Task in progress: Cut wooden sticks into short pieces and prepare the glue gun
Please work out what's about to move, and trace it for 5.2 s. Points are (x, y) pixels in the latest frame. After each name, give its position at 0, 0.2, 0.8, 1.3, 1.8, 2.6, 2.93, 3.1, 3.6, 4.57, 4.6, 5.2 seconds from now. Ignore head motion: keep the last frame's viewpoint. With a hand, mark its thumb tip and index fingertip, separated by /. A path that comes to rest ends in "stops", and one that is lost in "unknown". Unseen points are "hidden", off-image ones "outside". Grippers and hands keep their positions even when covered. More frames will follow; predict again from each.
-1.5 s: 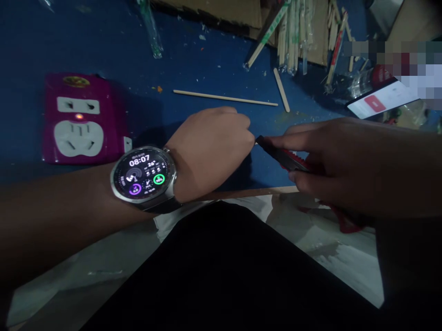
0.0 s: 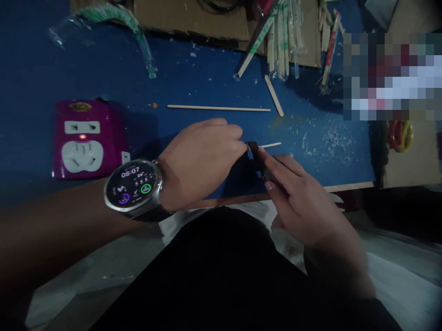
red and black utility knife: (265, 172) (263, 170) (258, 169) (267, 179) (269, 178) (278, 177) (278, 176) (277, 176) (277, 179) (263, 177) (262, 175) (261, 173)
long thin wooden stick: (262, 146) (262, 146) (262, 146) (260, 147) (260, 147) (250, 148) (250, 149) (250, 149) (261, 147) stops
left hand: (235, 149)/(236, 158) (242, 152)/(240, 156) (237, 153)/(228, 165) (240, 158)/(235, 162) (233, 155)/(230, 164) (230, 150)/(233, 161) stops
right hand: (268, 182)/(253, 148) (269, 181)/(255, 148) (261, 184)/(249, 144) (263, 187)/(256, 153) (267, 187)/(254, 152) (284, 186)/(256, 157) (282, 183)/(256, 160) (279, 182)/(255, 161) (279, 183)/(255, 171) (269, 188)/(254, 159) (269, 188)/(254, 158) (264, 185)/(252, 152)

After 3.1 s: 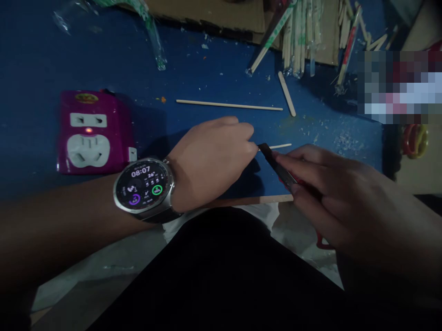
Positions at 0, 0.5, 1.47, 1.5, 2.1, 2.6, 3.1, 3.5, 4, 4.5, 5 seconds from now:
red and black utility knife: (289, 179) (288, 183) (272, 179) (271, 178) (270, 175) (265, 167) (262, 161) (262, 160) (264, 160) (260, 155) (264, 160)
long thin wooden stick: (260, 149) (271, 148) stops
right hand: (291, 187)/(266, 162) (290, 187)/(265, 173) (279, 191)/(263, 160) (278, 191)/(263, 158) (273, 188)/(262, 153) (268, 192)/(261, 159) (272, 192)/(258, 158) (273, 190)/(257, 155) (272, 192)/(259, 157) (271, 184)/(258, 149) (274, 193)/(261, 159)

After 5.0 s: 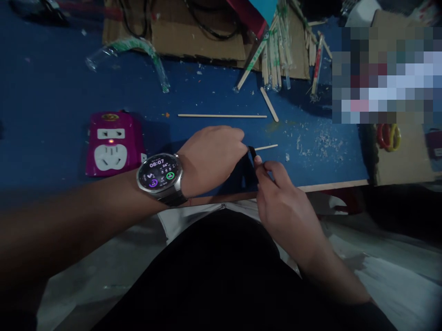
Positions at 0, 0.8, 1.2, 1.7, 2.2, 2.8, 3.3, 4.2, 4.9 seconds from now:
red and black utility knife: (254, 159) (252, 156) (252, 157) (257, 163) (254, 156) (295, 150) (290, 139) (282, 171) (300, 145)
long thin wooden stick: (258, 149) (258, 147) (258, 148) (250, 149) (257, 146) (249, 148) (249, 148) (245, 150) (244, 153)
left hand: (234, 152)/(231, 161) (232, 152)/(231, 164) (230, 153)/(231, 163) (233, 151)/(234, 160) (232, 155)/(232, 166) (233, 152)/(235, 158) (229, 156)/(244, 145) (224, 157)/(228, 164) (235, 154)/(228, 160)
right hand: (265, 187)/(251, 158) (265, 176)/(248, 150) (265, 176)/(250, 148) (270, 191)/(254, 161) (266, 177)/(249, 150) (288, 158)/(280, 127) (286, 144)/(278, 118) (280, 183)/(271, 153) (295, 158)/(294, 126)

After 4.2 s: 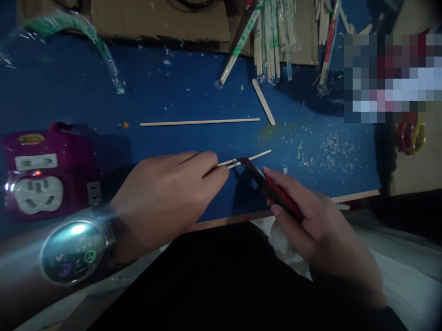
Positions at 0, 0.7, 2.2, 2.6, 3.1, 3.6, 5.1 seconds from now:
red and black utility knife: (278, 194) (302, 161) (263, 195) (263, 195) (259, 196) (244, 186) (243, 191)
long thin wooden stick: (232, 165) (230, 168) (233, 170) (233, 169) (244, 165) stops
short wooden stick piece: (225, 164) (225, 155) (217, 156) stops
left hand: (205, 178)/(212, 181) (219, 172)/(213, 177) (227, 175)/(217, 178) (224, 174)/(217, 178) (222, 178)/(217, 182) (223, 180)/(219, 184) (246, 211)/(230, 168)
right hand: (275, 207)/(264, 170) (294, 175)/(295, 135) (268, 205)/(255, 174) (266, 206)/(252, 176) (263, 207)/(248, 176) (253, 211)/(242, 176) (248, 213)/(245, 177)

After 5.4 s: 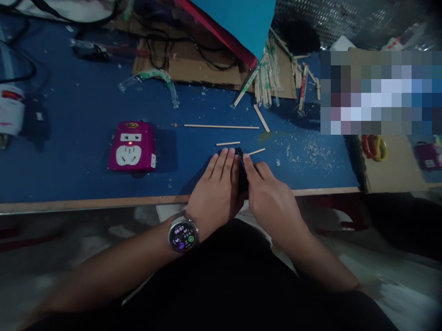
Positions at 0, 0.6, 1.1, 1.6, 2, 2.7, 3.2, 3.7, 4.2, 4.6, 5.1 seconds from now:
long thin wooden stick: (249, 154) (248, 153) (248, 152) (246, 152) (246, 150) (245, 151) (244, 147) stops
left hand: (246, 190)/(240, 157) (247, 188)/(238, 154) (248, 188)/(238, 152) (247, 188)/(238, 152) (248, 188)/(237, 151) (247, 187)/(237, 152) (249, 189)/(236, 148) stops

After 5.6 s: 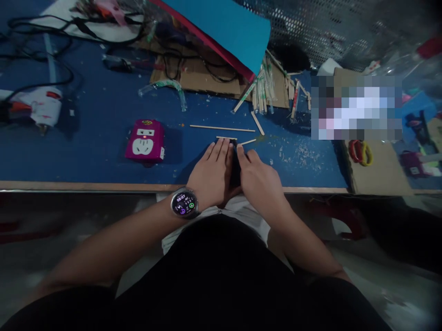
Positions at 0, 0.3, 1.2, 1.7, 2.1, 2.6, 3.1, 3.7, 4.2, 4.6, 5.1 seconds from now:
red and black utility knife: (236, 158) (235, 158) (246, 168) (286, 147) (287, 143) (289, 128) stops
long thin wooden stick: (242, 143) (242, 143) (236, 145) (232, 148) (234, 144) (242, 132) (241, 133) (242, 134) (241, 139) (239, 153) (241, 151)
left hand: (245, 183)/(234, 145) (244, 182)/(233, 143) (244, 182)/(231, 143) (227, 154)/(226, 145) (226, 145)/(222, 148) (234, 130)/(233, 134) (235, 132)/(236, 137) (235, 136)/(239, 139) (238, 138)/(236, 145) (234, 153)/(227, 161) (240, 152)/(228, 162)
right hand: (247, 169)/(239, 146) (246, 165)/(238, 143) (254, 177)/(246, 156) (285, 148)/(281, 132) (285, 142)/(279, 130) (278, 111)/(263, 117) (252, 132)/(249, 138) (256, 126)/(251, 127) (246, 138)/(243, 143) (241, 153)/(243, 160) (243, 153)/(247, 161)

